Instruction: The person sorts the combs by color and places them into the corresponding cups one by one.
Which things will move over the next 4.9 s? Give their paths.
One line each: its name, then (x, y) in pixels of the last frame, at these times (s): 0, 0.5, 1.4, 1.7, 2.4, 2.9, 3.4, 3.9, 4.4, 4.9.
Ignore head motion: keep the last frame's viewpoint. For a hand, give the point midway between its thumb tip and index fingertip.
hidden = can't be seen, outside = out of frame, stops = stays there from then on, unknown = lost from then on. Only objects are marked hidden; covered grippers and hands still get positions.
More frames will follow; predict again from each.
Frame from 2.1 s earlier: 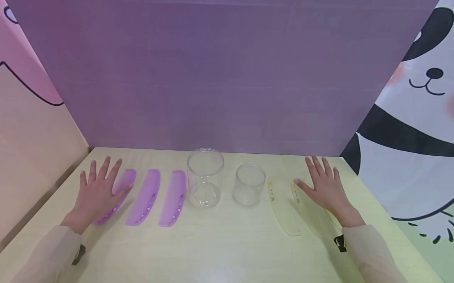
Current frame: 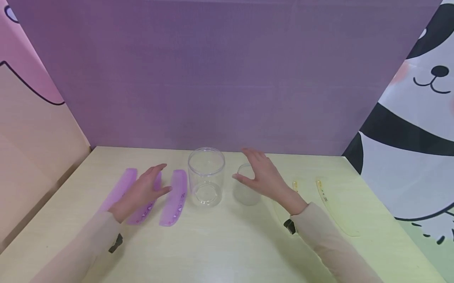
purple plastic comb: (175, 197) (175, 197) (175, 197) (175, 197) (175, 197) (176, 197) (176, 196) (173, 192) (169, 182) (165, 166)
left hand: (179, 175) (186, 178) (189, 182) (189, 183) (189, 182) (188, 179) (186, 176) (183, 173) (178, 163) (175, 150)
right hand: (246, 162) (235, 161) (226, 164) stops

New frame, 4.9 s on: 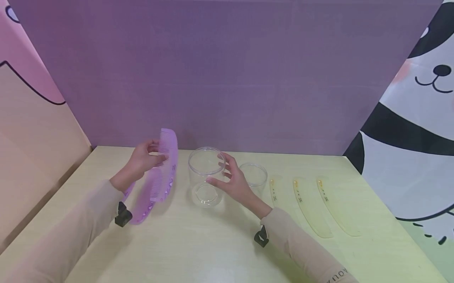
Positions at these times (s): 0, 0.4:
purple plastic comb: (165, 166) (164, 151)
left hand: (176, 150) (172, 137)

